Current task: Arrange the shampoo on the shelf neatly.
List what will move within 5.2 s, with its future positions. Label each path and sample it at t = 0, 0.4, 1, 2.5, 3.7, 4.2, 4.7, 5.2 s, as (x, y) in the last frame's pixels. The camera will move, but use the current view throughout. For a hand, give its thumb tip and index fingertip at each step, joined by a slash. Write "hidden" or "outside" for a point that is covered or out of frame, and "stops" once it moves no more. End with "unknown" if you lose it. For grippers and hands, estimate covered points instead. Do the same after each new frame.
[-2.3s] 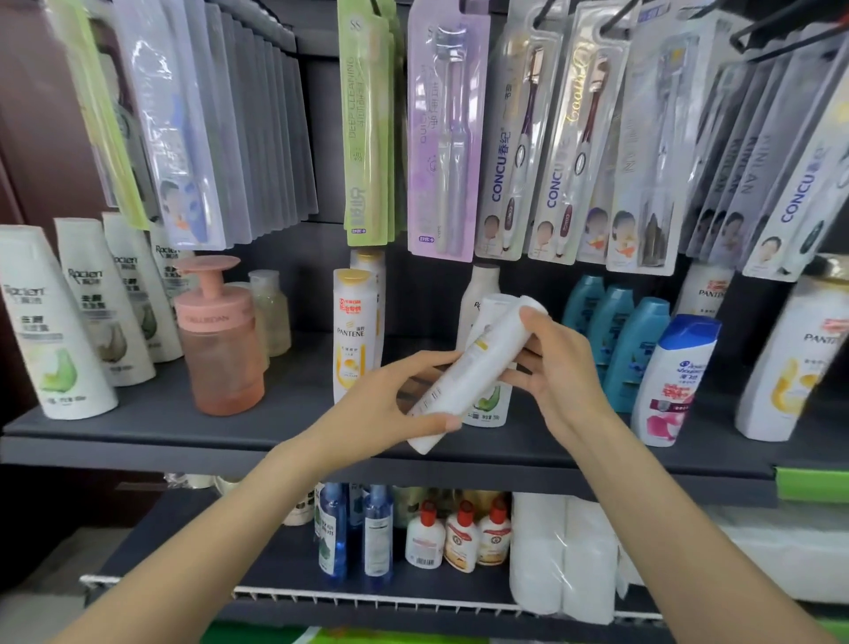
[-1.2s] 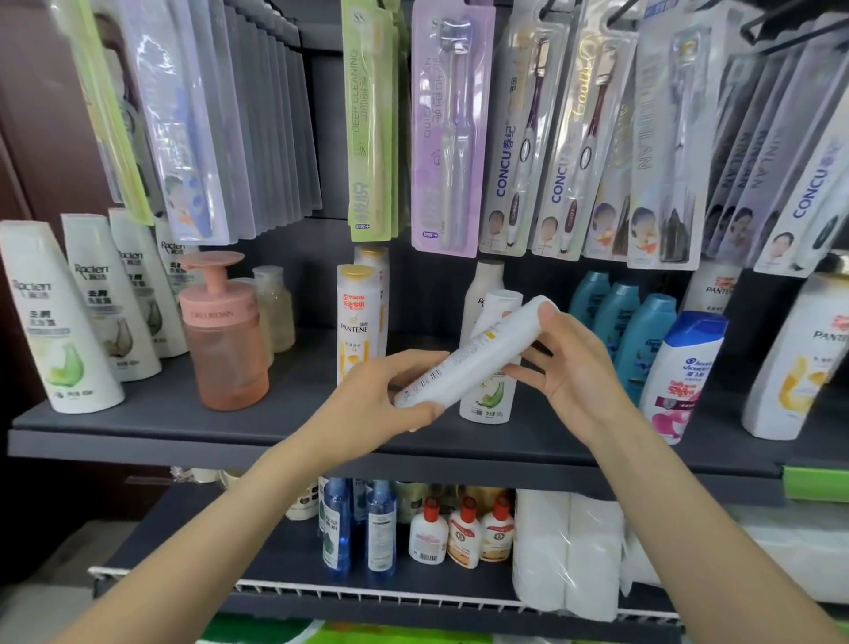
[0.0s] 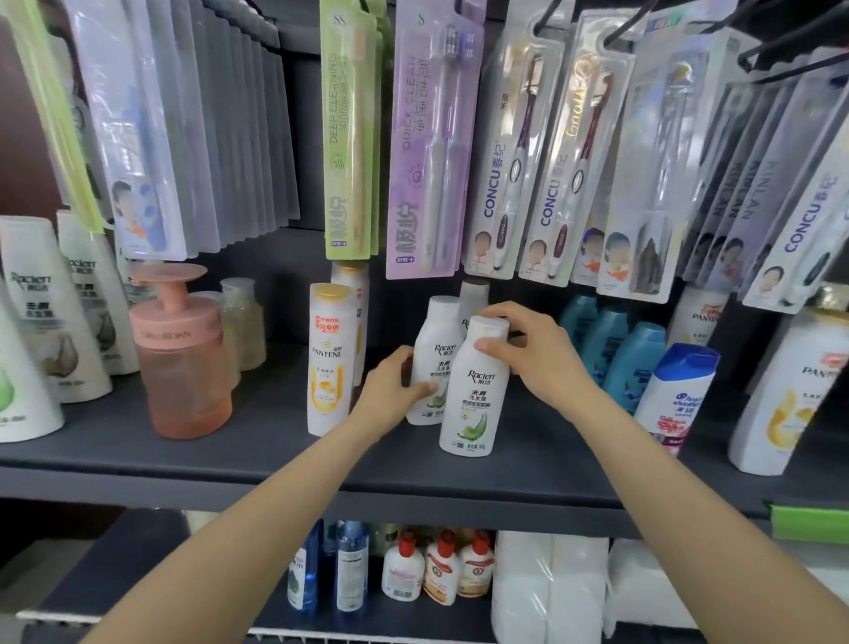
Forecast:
small white Rocien shampoo bottle: (434, 361) (440, 357) (457, 348) hidden (493, 321) stops
small white Rocien shampoo bottle: (475, 388) (474, 385) (479, 384) (515, 390) (565, 453) stops
small white Rocien shampoo bottle: (474, 300) (474, 300) (474, 300) (581, 373) (576, 415) (567, 389) (594, 374) (562, 360)
left hand: (437, 384)/(428, 358) (441, 349)/(441, 317) (449, 312)/(456, 295) (497, 309)/(497, 291) (495, 438)/(496, 350) (475, 400)/(471, 366) (507, 415)/(497, 360) (489, 416)/(481, 337)
right hand: (475, 341)/(472, 318) (476, 347)/(472, 316) (476, 346)/(483, 311) (537, 322)/(537, 320) (596, 349)/(577, 356) (589, 340)/(575, 339) (615, 323)/(607, 297) (603, 321)/(588, 294)

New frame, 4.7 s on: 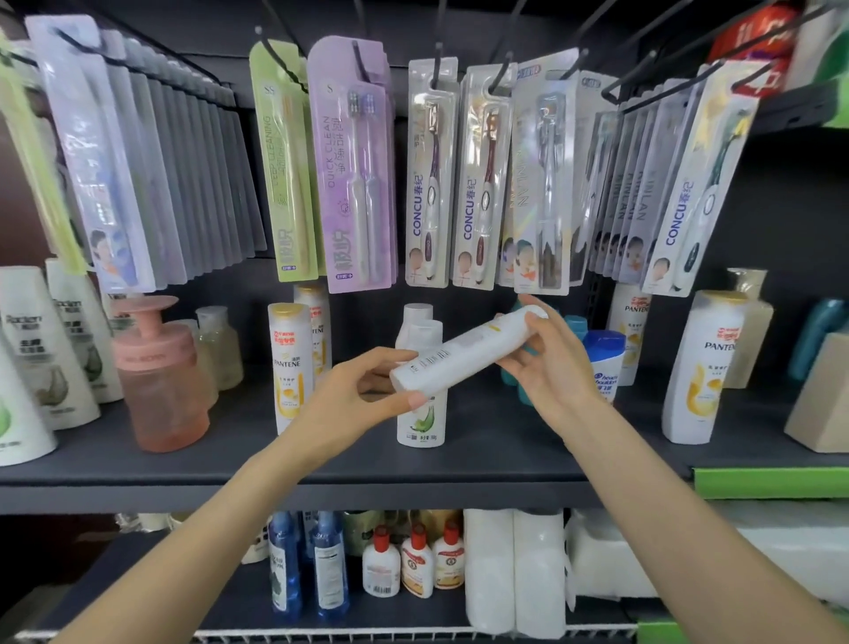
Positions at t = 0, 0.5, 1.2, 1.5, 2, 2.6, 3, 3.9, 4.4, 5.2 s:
small white Rocien shampoo bottle: (422, 401) (422, 401) (422, 401) (419, 375) stops
small white Rocien shampoo bottle: (468, 352) (452, 344) (486, 347) (498, 364) (474, 367) (445, 344) (443, 340) (426, 312) (415, 321) (415, 321)
left hand: (425, 397)/(421, 354) (417, 402)/(407, 336) (440, 384)/(457, 364) (423, 332)/(422, 305) (433, 346)/(424, 305) (415, 314)/(418, 299) (413, 317)/(418, 302) (413, 312)/(417, 299) (356, 341)/(366, 333) (271, 376)/(274, 323)
right hand: (522, 315)/(516, 295) (511, 314)/(500, 293) (503, 321)/(498, 314) (498, 344)/(515, 334) (464, 351)/(486, 346) (443, 326)/(455, 312) (442, 312)/(445, 301) (440, 318)/(441, 302) (432, 328)/(419, 325) (281, 346)/(296, 328)

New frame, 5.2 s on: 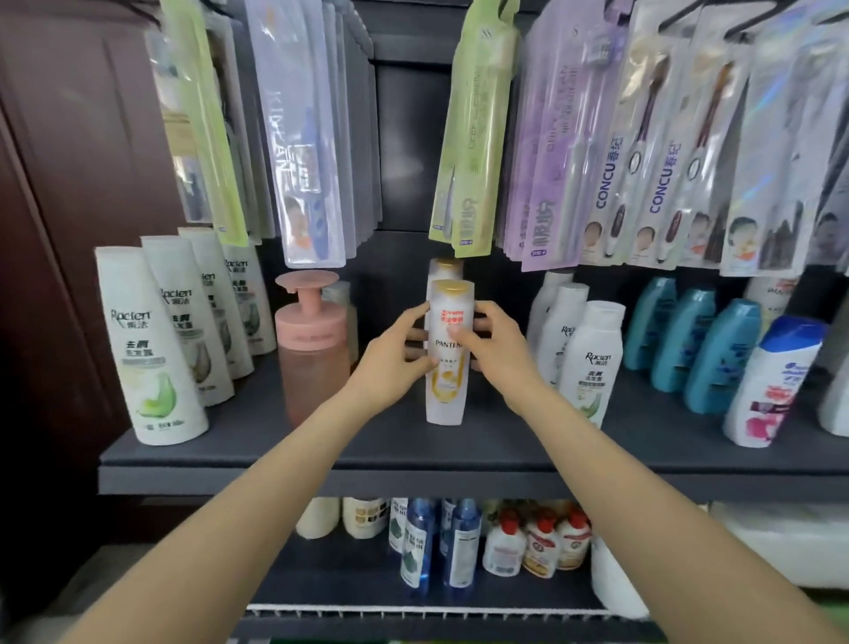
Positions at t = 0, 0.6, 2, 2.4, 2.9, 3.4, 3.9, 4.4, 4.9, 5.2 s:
white Pantene bottle with gold cap: (448, 352) (444, 357) (425, 360) (444, 355) (459, 362) (457, 354) (448, 354) stops
white Pantene bottle with gold cap: (439, 276) (439, 276) (439, 276) (439, 276) (439, 276) (439, 276) (439, 276) (447, 280) (462, 309) (482, 338)
left hand: (440, 358)/(436, 302) (415, 415)/(414, 351) (382, 424)/(371, 362) (408, 415)/(407, 372) (454, 377)/(454, 339) (463, 331)/(456, 270) (456, 329)/(459, 282) (451, 334)/(452, 283) stops
right hand: (451, 327)/(457, 307) (474, 326)/(466, 335) (481, 338)/(465, 320) (481, 329)/(478, 305) (457, 328)/(474, 307) (446, 307)/(463, 307) (446, 307)/(455, 307) (455, 282)/(469, 264) (455, 282)/(464, 272) (476, 290)/(491, 279)

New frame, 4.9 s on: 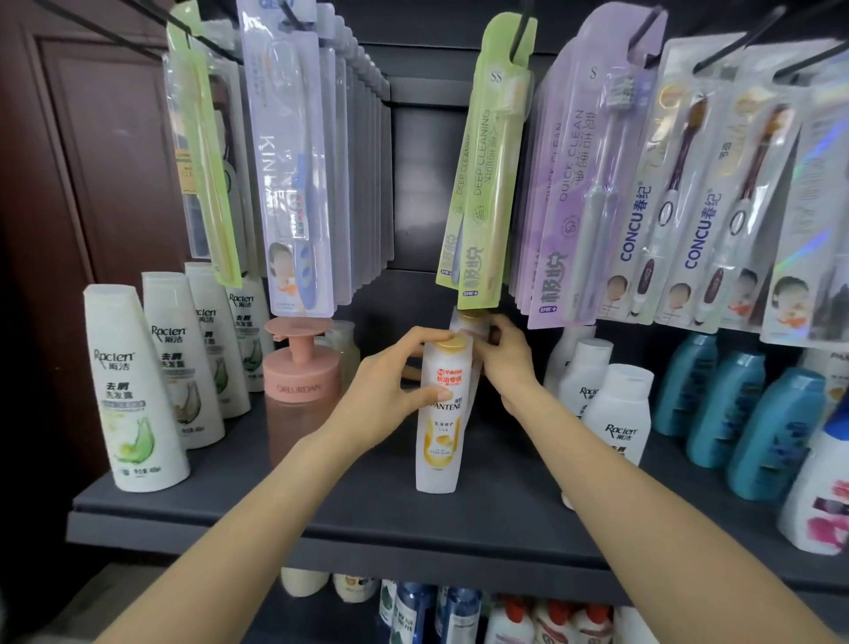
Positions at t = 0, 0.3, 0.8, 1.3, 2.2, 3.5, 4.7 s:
white Pantene bottle with gold cap: (471, 359) (490, 395) (528, 448) (526, 440) (513, 415) (497, 403) (481, 389)
left hand: (448, 393)/(453, 338) (448, 394)/(455, 336) (472, 390)/(475, 342) (533, 478)/(525, 414) (460, 469)/(460, 410) (459, 473)/(456, 420) (449, 376)/(456, 337)
right hand: (462, 331)/(473, 320) (482, 343)/(500, 331) (534, 376)/(545, 372) (567, 370)/(560, 377) (572, 369)/(557, 371) (546, 369)/(525, 349) (468, 359)/(492, 340)

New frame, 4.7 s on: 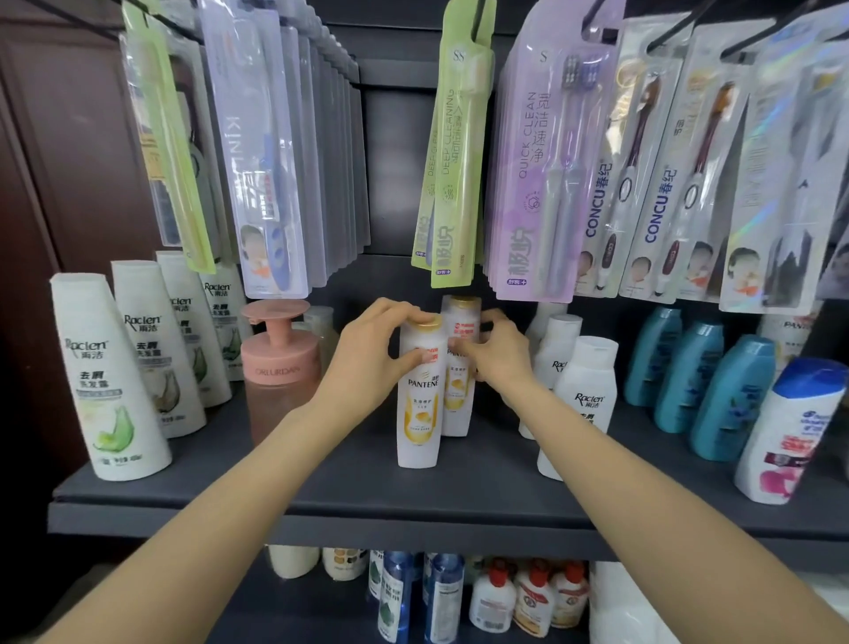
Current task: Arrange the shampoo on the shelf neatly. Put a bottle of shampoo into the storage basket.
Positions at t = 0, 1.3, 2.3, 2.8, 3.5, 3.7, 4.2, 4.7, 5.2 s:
white Pantene bottle with gold cap: (459, 367) (438, 334) (431, 335) (431, 335) (431, 335) (431, 335) (431, 335) (431, 335) hidden
pink pump bottle: (281, 378) (281, 378) (281, 378) (285, 392) (277, 404) (286, 414) (416, 468) outside outside
left hand: (425, 353)/(431, 315) (425, 352)/(433, 314) (314, 374)/(316, 356) (272, 379)/(254, 326) (254, 379)/(249, 329) (250, 399)/(255, 345) (379, 543)/(387, 433) outside outside
right hand: (445, 339)/(468, 319) (432, 333)/(438, 313) (387, 377)/(372, 357) (252, 413)/(299, 375) (233, 427)/(286, 386) (239, 439)/(297, 393) (368, 506)/(426, 442) outside outside

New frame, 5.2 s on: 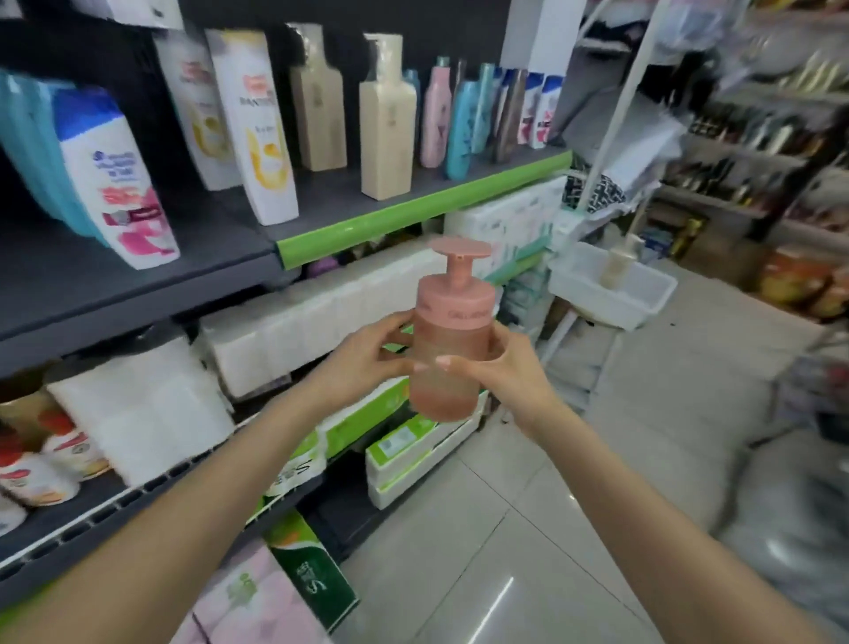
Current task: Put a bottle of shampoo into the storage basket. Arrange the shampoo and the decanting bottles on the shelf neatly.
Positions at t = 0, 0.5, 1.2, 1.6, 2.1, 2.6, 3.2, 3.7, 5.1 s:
pink pump bottle: (451, 339) (576, 280) (640, 245) (633, 247) (617, 269) (613, 277) (620, 271) (620, 271) hidden
left hand: (421, 367)/(428, 316) (557, 290)/(561, 261) (629, 249)/(631, 226) (622, 246)/(624, 235) (612, 256)/(608, 263) (607, 268)/(604, 270) (607, 248)/(604, 251) (539, 250)/(529, 254) outside
right hand: (434, 359)/(451, 324) (563, 288)/(577, 275) (632, 254)/(640, 246) (628, 253)/(634, 246) (616, 277)/(619, 270) (615, 287)/(616, 279) (631, 257)/(628, 258) (563, 249)/(551, 250) (53, 494)/(36, 500)

